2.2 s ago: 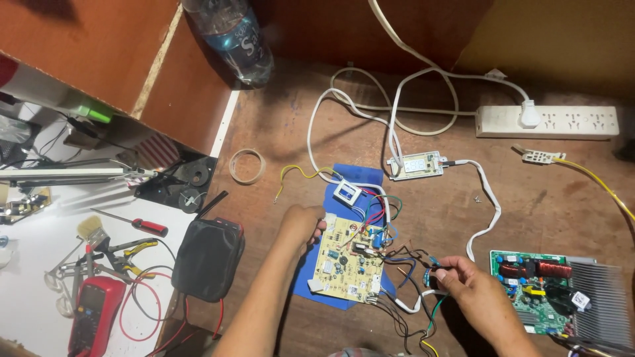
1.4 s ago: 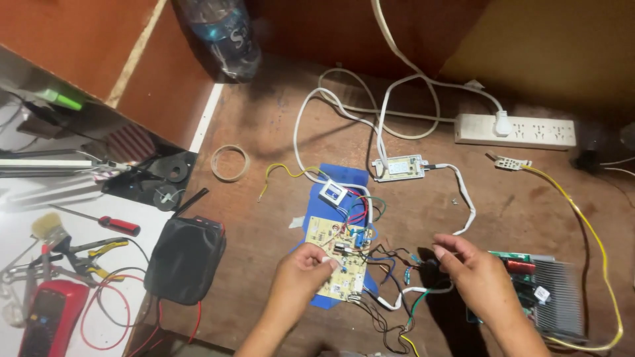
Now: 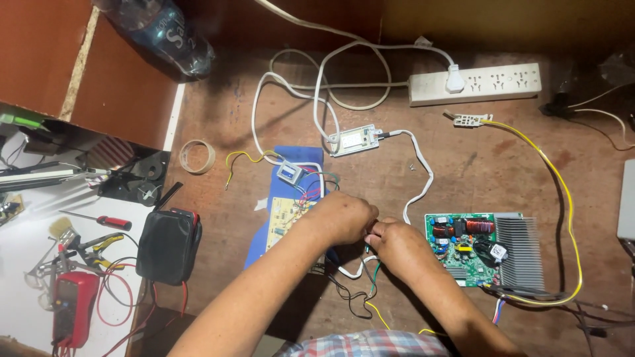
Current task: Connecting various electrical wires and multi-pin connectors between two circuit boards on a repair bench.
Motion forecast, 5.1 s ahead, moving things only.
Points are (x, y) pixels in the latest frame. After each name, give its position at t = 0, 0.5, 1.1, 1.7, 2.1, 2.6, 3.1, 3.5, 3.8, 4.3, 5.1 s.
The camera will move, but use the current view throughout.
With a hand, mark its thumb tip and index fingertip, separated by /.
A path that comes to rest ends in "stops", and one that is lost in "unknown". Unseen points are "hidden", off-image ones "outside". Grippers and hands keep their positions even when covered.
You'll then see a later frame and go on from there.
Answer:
small piece of white tape: hidden (365, 228) (367, 229) (369, 237) (370, 239) (371, 241) (371, 239) (368, 237) (366, 233) (362, 228) (362, 228)
small piece of white tape: (261, 204) (261, 204) (261, 204) (261, 204) (261, 204) (261, 204) (261, 204) (261, 204) (261, 204) (261, 204) (267, 229)
left hand: (364, 230)/(364, 224) (361, 217)/(357, 201) (364, 233)/(355, 240) (366, 239)/(357, 240) (362, 245)/(358, 238) (358, 240)/(359, 238) (366, 235)/(355, 238) (360, 233)/(356, 239) (361, 219)/(359, 225) (223, 204)/(227, 203) (261, 230)/(259, 230)
right hand: (366, 237)/(370, 241) (371, 241)/(371, 242) (372, 243)/(372, 243) (372, 242)/(372, 244) (372, 246)/(378, 249) (373, 244)/(376, 247) (373, 244)/(376, 247) (372, 242)/(374, 244) (370, 238)/(366, 236) (390, 243)/(397, 232) (359, 289)/(361, 274)

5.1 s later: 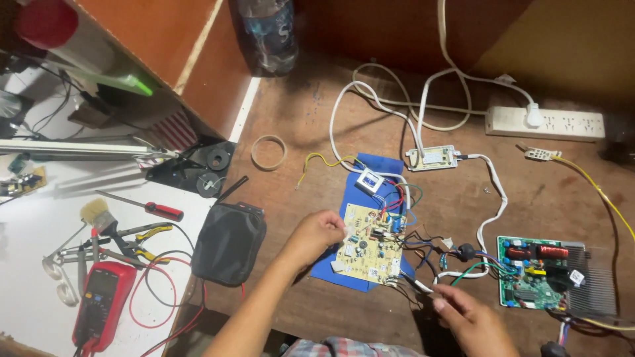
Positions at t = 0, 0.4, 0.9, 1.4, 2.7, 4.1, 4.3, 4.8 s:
wire harness with black grommet: (465, 252) (465, 252) (465, 252) (465, 254) (447, 248) (460, 242) stops
small piece of white tape: (346, 234) (406, 308) (427, 334) hidden hidden (452, 199) stops
left hand: (343, 235)/(342, 234) (405, 310)/(402, 306) (424, 335)/(425, 317) (366, 317)/(369, 322) (446, 195)/(464, 181) (451, 235)/(446, 237) stops
right hand: (437, 304)/(432, 289) (411, 308)/(413, 314) (434, 333)/(434, 342) (473, 273)/(470, 257) (451, 249)/(454, 247) (466, 235)/(455, 229) stops

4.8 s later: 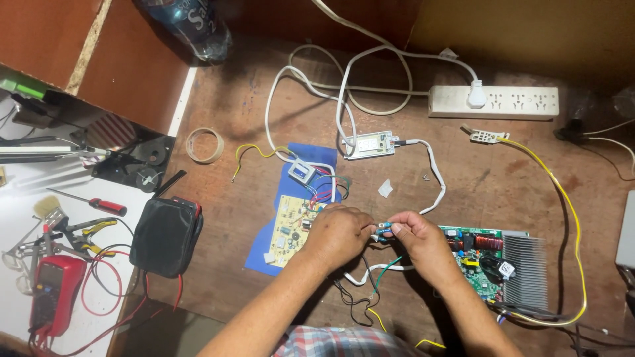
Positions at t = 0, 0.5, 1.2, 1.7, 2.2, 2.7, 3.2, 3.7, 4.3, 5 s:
wire harness with black grommet: (387, 231) (387, 232) (387, 222) (386, 219) (385, 218) (387, 218) (389, 218) (388, 222) (389, 218) (393, 212)
small piece of white tape: (385, 187) (385, 187) (385, 187) (387, 188) (388, 188) (381, 206) (385, 211) hidden hidden (380, 214)
left hand: (375, 226)/(371, 228) (375, 226)/(372, 228) (373, 214)/(369, 218) (386, 183)/(387, 177) (381, 179)/(379, 178) (375, 208)/(377, 200) (384, 208)/(376, 210) (383, 220)/(376, 221) (385, 206)/(375, 206) (363, 219)/(363, 221)
right hand: (393, 226)/(386, 219) (395, 226)/(387, 219) (395, 217)/(387, 211) (391, 217)/(388, 214) (390, 216)/(387, 213) (391, 213)/(390, 209) (392, 212)/(390, 208) (391, 217)/(388, 213) (396, 209)/(395, 206) (394, 212)/(393, 205)

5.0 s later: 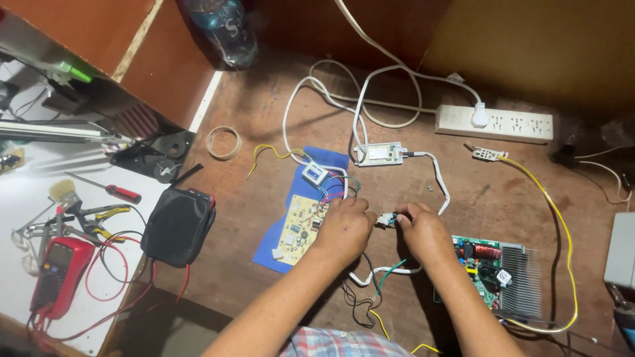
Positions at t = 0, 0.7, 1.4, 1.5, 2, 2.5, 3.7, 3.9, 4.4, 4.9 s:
wire harness with black grommet: (397, 219) (410, 235) stops
short yellow wire: (382, 325) (386, 346) (377, 343) (377, 345) (355, 347) (258, 311) (227, 235) (224, 262) (233, 285) (233, 285)
thin black looped wires: (356, 302) (356, 302) (348, 315) (353, 323) (321, 327) (302, 310) (303, 302) (309, 298) (309, 299) (302, 296)
left hand: (370, 222)/(370, 224) (282, 295)/(288, 292) (318, 299)/(326, 292) (335, 312)/(355, 293) (300, 307)/(310, 315) (292, 274)/(283, 276) (298, 283)/(289, 283) (304, 292)/(306, 281) (303, 305)/(313, 299) (278, 324)/(290, 312)
right hand: (399, 218)/(398, 212) (383, 286)/(381, 280) outside outside outside (293, 340)/(285, 317) (327, 282)/(329, 293) (328, 284)/(325, 281) (327, 286)/(325, 278) (350, 314)/(348, 301)

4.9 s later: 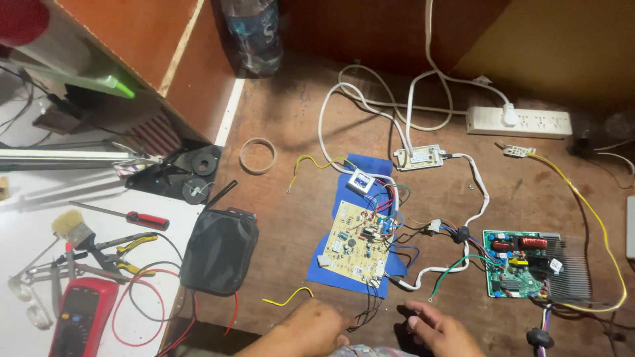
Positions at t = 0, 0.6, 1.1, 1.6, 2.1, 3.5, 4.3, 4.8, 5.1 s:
short blue wire: (415, 252) (415, 252) (409, 254) (416, 255) (430, 261) hidden hidden hidden (423, 262)
left hand: (346, 342)/(351, 327) (338, 277)/(327, 270) (332, 306)/(339, 302) (404, 290)/(402, 279) (422, 266)/(416, 269) (424, 250)/(418, 248) (404, 268)/(406, 267) (406, 276)/(408, 276) (421, 264)/(412, 270)
right hand: (413, 320)/(403, 307) (436, 325)/(425, 312) (412, 263)/(408, 271) (425, 272)/(421, 273) (458, 263)/(451, 254) (446, 267)/(434, 257) (434, 251)/(428, 253) (434, 251)/(427, 255) (433, 251)/(429, 258)

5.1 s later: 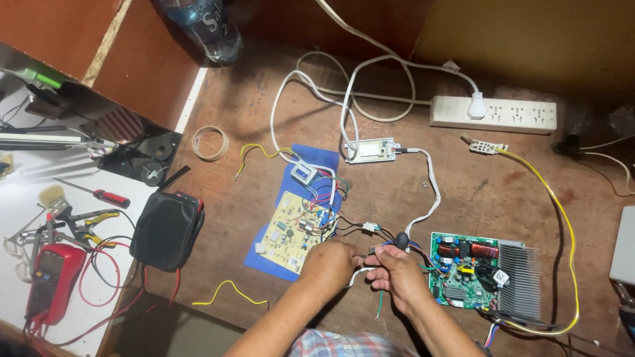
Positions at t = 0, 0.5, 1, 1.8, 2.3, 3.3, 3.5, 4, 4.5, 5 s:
small piece of white tape: (260, 248) (260, 248) (260, 248) (260, 248) (260, 248) (256, 250) (255, 254) (318, 298) (374, 268) (372, 254)
short blue wire: (360, 257) (367, 253) (368, 253) (365, 253) (347, 255) (347, 255) (347, 255) (347, 255) (373, 246) (379, 244)
left hand: (358, 259)/(351, 265) (361, 253)/(362, 265) (360, 254)/(362, 265) (359, 258)/(358, 261) (254, 263)/(253, 255) (248, 253)/(254, 253) (253, 255)/(259, 252) (313, 290)/(314, 297) (361, 250)/(364, 231) (367, 255)/(360, 263)
right hand: (377, 247)/(374, 254) (376, 247)/(373, 255) (376, 248)/(373, 255) (374, 248)/(371, 255) (385, 249)/(375, 254) (329, 282)/(313, 258) (325, 282)/(312, 258) (313, 291)/(314, 292) (379, 277)/(377, 282) (375, 254)/(374, 264)

